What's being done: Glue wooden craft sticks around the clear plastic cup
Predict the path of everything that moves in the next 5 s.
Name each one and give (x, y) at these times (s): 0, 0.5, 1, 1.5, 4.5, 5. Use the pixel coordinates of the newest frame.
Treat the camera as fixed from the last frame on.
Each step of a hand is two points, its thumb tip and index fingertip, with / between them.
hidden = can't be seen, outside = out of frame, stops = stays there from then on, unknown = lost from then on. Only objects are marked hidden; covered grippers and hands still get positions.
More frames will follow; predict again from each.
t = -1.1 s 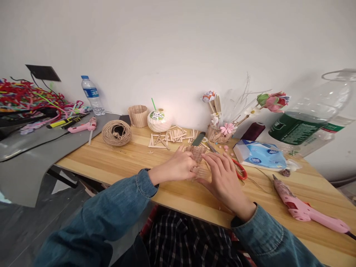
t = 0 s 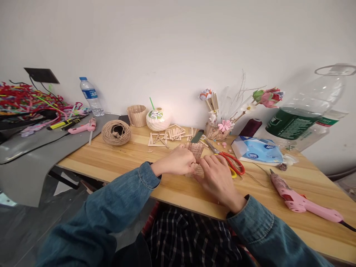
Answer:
clear plastic cup with craft sticks: (195, 158) (195, 156) (195, 155) (195, 155) (225, 158) (225, 158)
pink hot glue gun: (298, 201) (298, 201) (298, 201) (298, 201) (298, 201) (315, 199)
translucent glue stick: hidden hidden hidden hidden (327, 234) (344, 239)
left hand: (193, 168)/(185, 171) (194, 168)/(186, 171) (196, 169)/(187, 169) (205, 157)/(191, 168) (320, 220)/(325, 226) (336, 231)/outside
right hand: (197, 169)/(199, 166) (196, 169)/(202, 168) (196, 168)/(202, 167) (199, 169)/(201, 166) outside/(341, 225) (338, 206)/(325, 191)

